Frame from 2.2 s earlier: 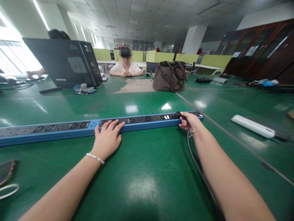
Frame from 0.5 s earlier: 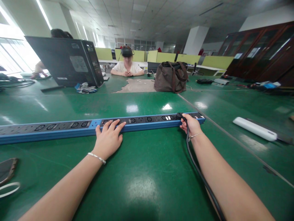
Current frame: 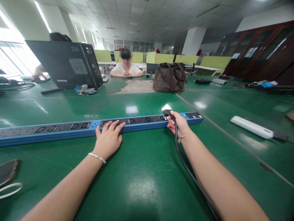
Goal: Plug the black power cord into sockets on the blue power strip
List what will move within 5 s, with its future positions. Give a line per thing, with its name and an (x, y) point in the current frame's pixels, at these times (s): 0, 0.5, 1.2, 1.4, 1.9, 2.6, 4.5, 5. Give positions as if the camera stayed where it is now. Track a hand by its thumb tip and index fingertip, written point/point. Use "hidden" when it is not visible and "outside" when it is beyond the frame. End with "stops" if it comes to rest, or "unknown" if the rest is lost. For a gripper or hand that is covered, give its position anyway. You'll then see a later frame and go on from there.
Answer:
black power cord with plug: (179, 153) (171, 152) (170, 155) (167, 155) (166, 156) (156, 153) hidden (121, 157)
right hand: (172, 111)/(171, 116) (161, 114)/(159, 119) (158, 116)/(157, 121) (158, 116)/(157, 122) (158, 116)/(157, 122) (148, 112)/(146, 121) unknown

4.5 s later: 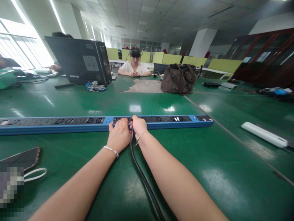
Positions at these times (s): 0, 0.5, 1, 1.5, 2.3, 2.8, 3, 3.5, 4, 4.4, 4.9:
black power cord with plug: hidden (133, 153) (131, 152) (131, 153) (131, 150) (82, 152) (85, 155) (91, 157) (93, 156) (94, 156) (94, 158)
left hand: (128, 128)/(128, 121) (131, 128)/(134, 116) (137, 122)/(136, 117) (134, 121)/(135, 118) (135, 117)/(132, 111) (104, 113)/(100, 109) (105, 117)/(102, 113) (109, 121)/(107, 116) (109, 121)/(107, 117) stops

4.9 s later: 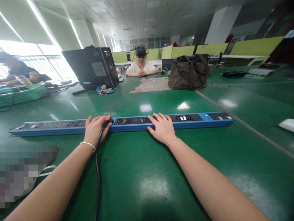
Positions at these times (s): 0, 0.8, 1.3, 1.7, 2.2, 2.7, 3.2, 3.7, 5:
black power cord with plug: (97, 158) (95, 156) (107, 155) (116, 154) (121, 154) (122, 154) (123, 154) (124, 154) (127, 156)

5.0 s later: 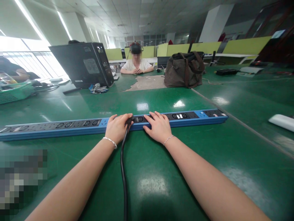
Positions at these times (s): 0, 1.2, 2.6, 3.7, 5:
black power cord with plug: (122, 157) (125, 156) (125, 151) (177, 151) (168, 154)
left hand: (132, 122)/(131, 116) (127, 125)/(129, 117) (129, 125)/(129, 118) (133, 125)/(127, 116) (133, 125)/(127, 116)
right hand: (144, 126)/(144, 116) (127, 124)/(125, 118) (129, 113)/(128, 107) (167, 113)/(165, 109) (165, 117)/(162, 113)

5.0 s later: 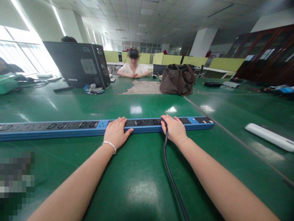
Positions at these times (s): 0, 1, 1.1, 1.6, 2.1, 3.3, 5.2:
black power cord with plug: (165, 157) (168, 160) (169, 160) (171, 159) (209, 157) (202, 160) (222, 161)
right hand: (163, 122)/(160, 118) (163, 121)/(163, 117) (162, 121)/(163, 117) (165, 118)/(164, 116) (196, 112)/(192, 111) (187, 119)/(186, 116) (209, 114)/(202, 113)

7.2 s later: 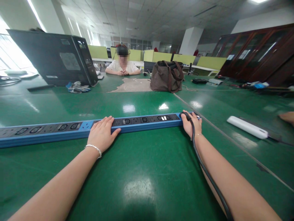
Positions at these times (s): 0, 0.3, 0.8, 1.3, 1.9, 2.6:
black power cord with plug: (197, 155) (197, 154) (205, 153) (194, 153) (195, 153) (189, 153)
right hand: (182, 115)/(182, 111) (183, 115)/(182, 111) (193, 111)/(188, 111) (177, 112)/(175, 111) (178, 112)/(176, 111) (175, 116)/(175, 111)

